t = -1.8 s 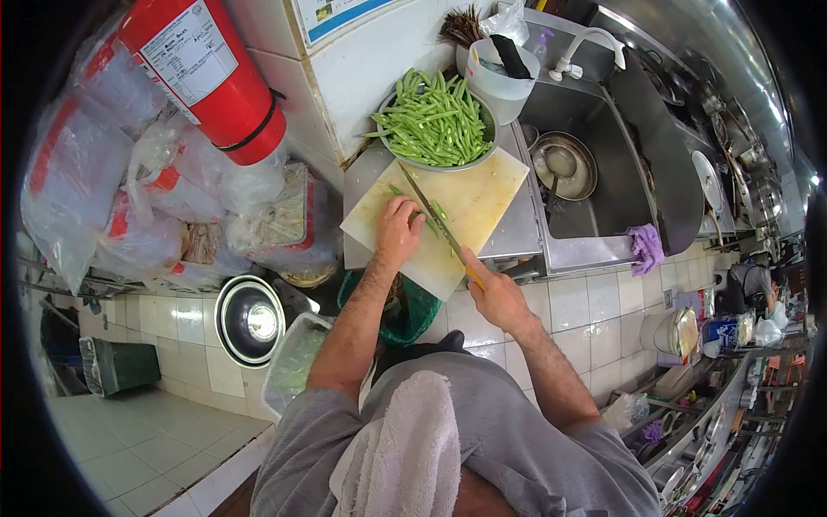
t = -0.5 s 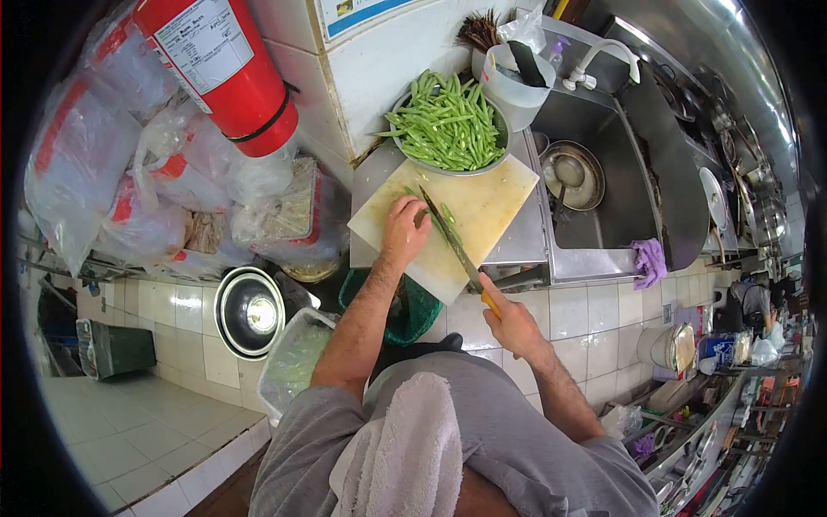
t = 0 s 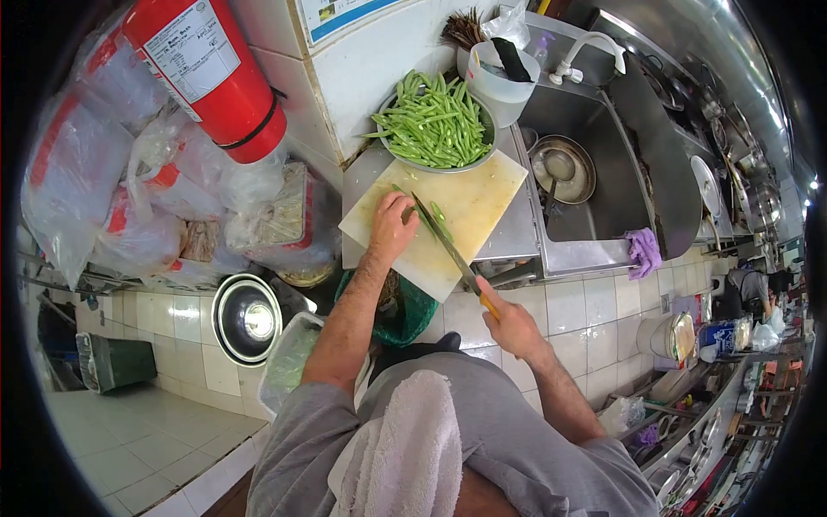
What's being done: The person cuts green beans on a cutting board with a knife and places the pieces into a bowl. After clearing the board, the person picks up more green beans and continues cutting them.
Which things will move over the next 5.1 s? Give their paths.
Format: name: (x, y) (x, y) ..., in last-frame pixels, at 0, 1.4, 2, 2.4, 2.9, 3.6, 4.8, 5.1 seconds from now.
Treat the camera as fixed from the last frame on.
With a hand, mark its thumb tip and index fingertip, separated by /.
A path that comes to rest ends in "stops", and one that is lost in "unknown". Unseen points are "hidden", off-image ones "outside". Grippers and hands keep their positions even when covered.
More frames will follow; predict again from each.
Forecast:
yellow-handled knife: (463, 268) (445, 243) (451, 256) (436, 240) (455, 261) (450, 255) (445, 236) (447, 245)
right hand: (486, 313)/(479, 274) (464, 277)/(459, 237) (474, 302)/(469, 261) (455, 272)/(448, 233) (479, 306)/(471, 265) (474, 301)/(465, 261) (466, 278)/(460, 238) (474, 291)/(468, 250)

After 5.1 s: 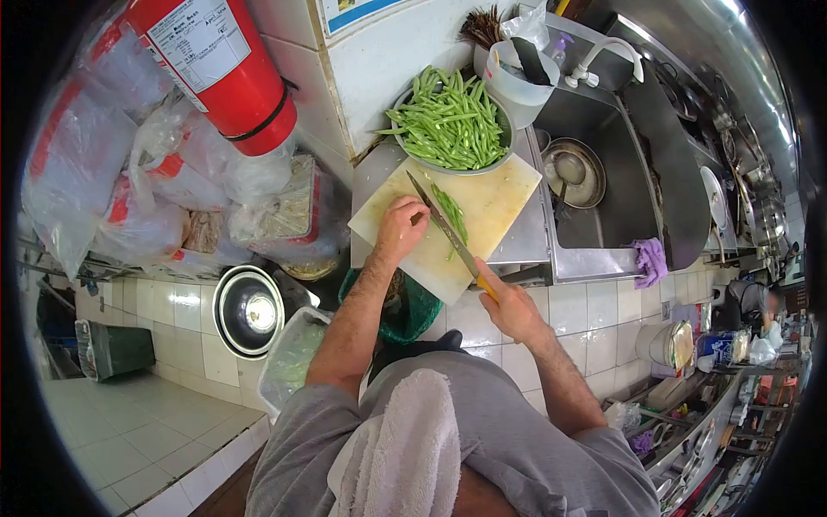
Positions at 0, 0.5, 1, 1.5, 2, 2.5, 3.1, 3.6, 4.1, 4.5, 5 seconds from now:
yellow-handled knife: (460, 249) (455, 244) (454, 241) (458, 232) (464, 231) (507, 245) (498, 250) (511, 167) (523, 167) (519, 228) (483, 216)
green bean: (446, 213) (446, 213) (447, 211) (444, 203) (447, 205) (455, 204) (486, 214) (481, 115) hidden hidden hidden
left hand: (425, 212)/(425, 207) (424, 213)/(425, 208) (421, 206)/(419, 198) (422, 210)/(421, 199) (460, 257)/(434, 210) (466, 210)/(429, 183) (447, 182)/(432, 167) (452, 106)/(439, 88) (433, 95)/(417, 82) (390, 127)/(389, 116) (405, 130)/(398, 132)
right hand: (484, 296)/(481, 255) (476, 284)/(470, 245) (477, 285)/(469, 245) (480, 274)/(471, 234) (493, 273)/(487, 231) (536, 277)/(528, 244) (535, 287)/(521, 244) (540, 202)/(536, 160) (552, 207)/(551, 166) (570, 257)/(558, 231) (525, 248)/(514, 221)

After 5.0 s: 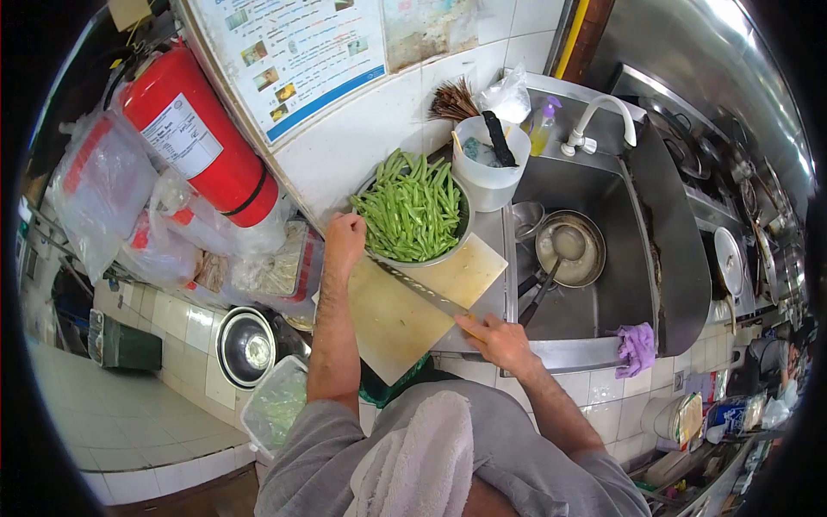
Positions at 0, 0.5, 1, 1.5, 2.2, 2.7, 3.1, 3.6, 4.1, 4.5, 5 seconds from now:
yellow-handled knife: (439, 302) (433, 294) (427, 291) stops
bunch of whole green beans: hidden (410, 165) (411, 170) (417, 170) (423, 169) (417, 154) (409, 144) (402, 150) (391, 158) (383, 168) (377, 176)
left hand: (362, 218)/(358, 218) (363, 181)/(353, 175) (385, 157)/(380, 164) (403, 166)/(383, 169) (421, 162)/(404, 165) (421, 156)/(407, 147) (415, 150)/(399, 136) (404, 154)/(399, 143) (392, 160)/(392, 152) (380, 169)/(384, 157) (361, 176)/(375, 161)
right hand: (472, 339)/(459, 313) (453, 327)/(437, 305) (448, 178)/(458, 180) (430, 177)/(451, 178) (433, 177)/(440, 169) (427, 163)/(432, 149) (422, 155)/(425, 139) (416, 167)/(419, 148) (400, 175)/(400, 157) (396, 192)/(391, 169) (394, 185)/(387, 165)

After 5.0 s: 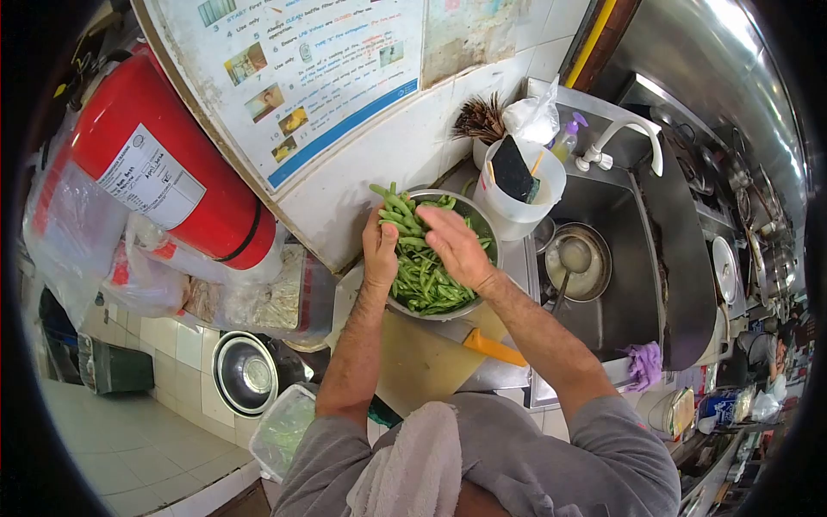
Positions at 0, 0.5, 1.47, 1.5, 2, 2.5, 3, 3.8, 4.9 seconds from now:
yellow-handled knife: (454, 332) (454, 332) (454, 332) (454, 332) (450, 327) (471, 360) (453, 382) (458, 394) (452, 396)
green bean: hidden hidden (428, 277) (418, 306) (399, 346) (418, 359) (413, 357) (417, 365) (414, 365)
left hand: (389, 223)/(397, 194) (379, 204)/(381, 189) (381, 296)/(379, 280) (391, 308)/(390, 290) (402, 352)/(394, 348) (411, 366)/(412, 356) (399, 357)/(402, 348) (417, 367)/(409, 358) (409, 360)/(407, 356)
right hand: (428, 232)/(419, 207) (442, 176)/(451, 174) (434, 276)/(431, 257) (429, 305)/(427, 286) (495, 364)/(486, 330) (504, 394)/(500, 368) (479, 419)/(479, 385) (484, 434)/(477, 402) (484, 440)/(476, 414)

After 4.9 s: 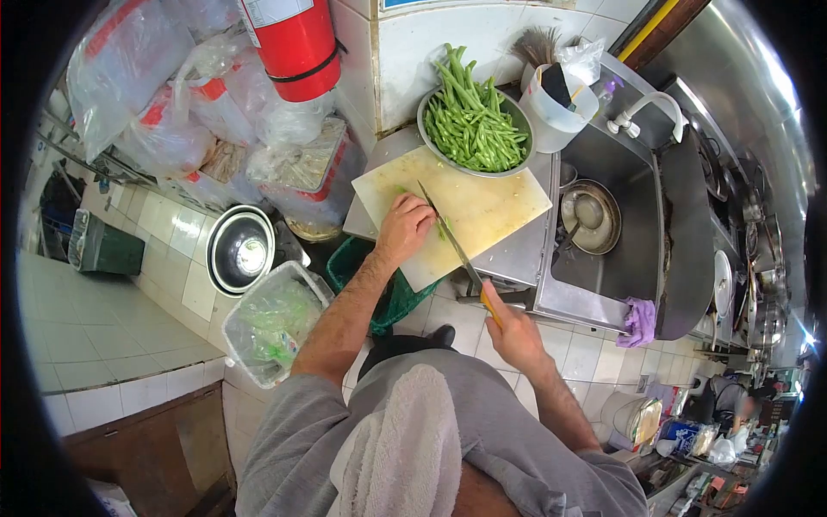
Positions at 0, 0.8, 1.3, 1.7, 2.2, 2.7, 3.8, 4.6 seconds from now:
yellow-handled knife: (465, 262) (453, 250) (459, 255) (453, 252) (458, 243) (460, 257) (463, 251) (460, 250)
left hand: (431, 217)/(431, 211) (431, 217)/(429, 213) (426, 213)/(426, 209) (425, 212)/(424, 209) (426, 213)/(424, 204) (428, 214)/(425, 206) (424, 200)/(421, 189) (425, 201)/(421, 190)
right hand: (488, 320)/(489, 279) (472, 305)/(473, 267) (487, 318)/(485, 276) (475, 312)/(475, 271) (477, 294)/(478, 253) (482, 316)/(483, 273) (485, 303)/(485, 259) (480, 305)/(481, 262)

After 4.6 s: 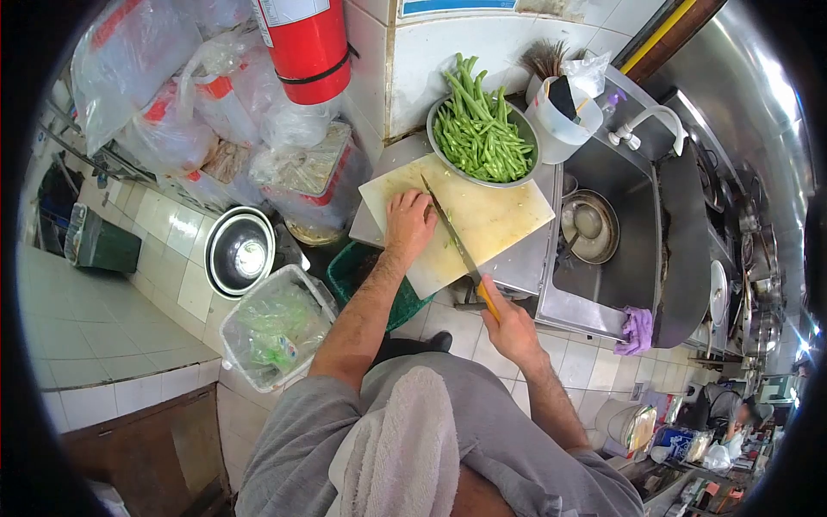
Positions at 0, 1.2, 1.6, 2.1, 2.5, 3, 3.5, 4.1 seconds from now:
yellow-handled knife: (467, 258) (466, 246) (464, 250) (461, 247) (491, 250) (472, 257) (522, 211) (545, 161)
green bean: (446, 230) (441, 225) (440, 224) (449, 226) (455, 231) (449, 218) (501, 159) hidden
left hand: (432, 209)/(428, 198) (427, 207)/(426, 203) (425, 207)/(426, 203) (423, 202)/(422, 192) (465, 245)/(443, 195) (463, 208)/(432, 186) (488, 146)/(471, 121) (465, 102)/(451, 97)
right hand: (485, 313)/(488, 271) (487, 294)/(487, 252) (486, 297)/(485, 257) (480, 293)/(477, 253) (508, 300)/(512, 260) (489, 290)/(485, 253) (537, 260)/(534, 211) (552, 209)/(562, 170)

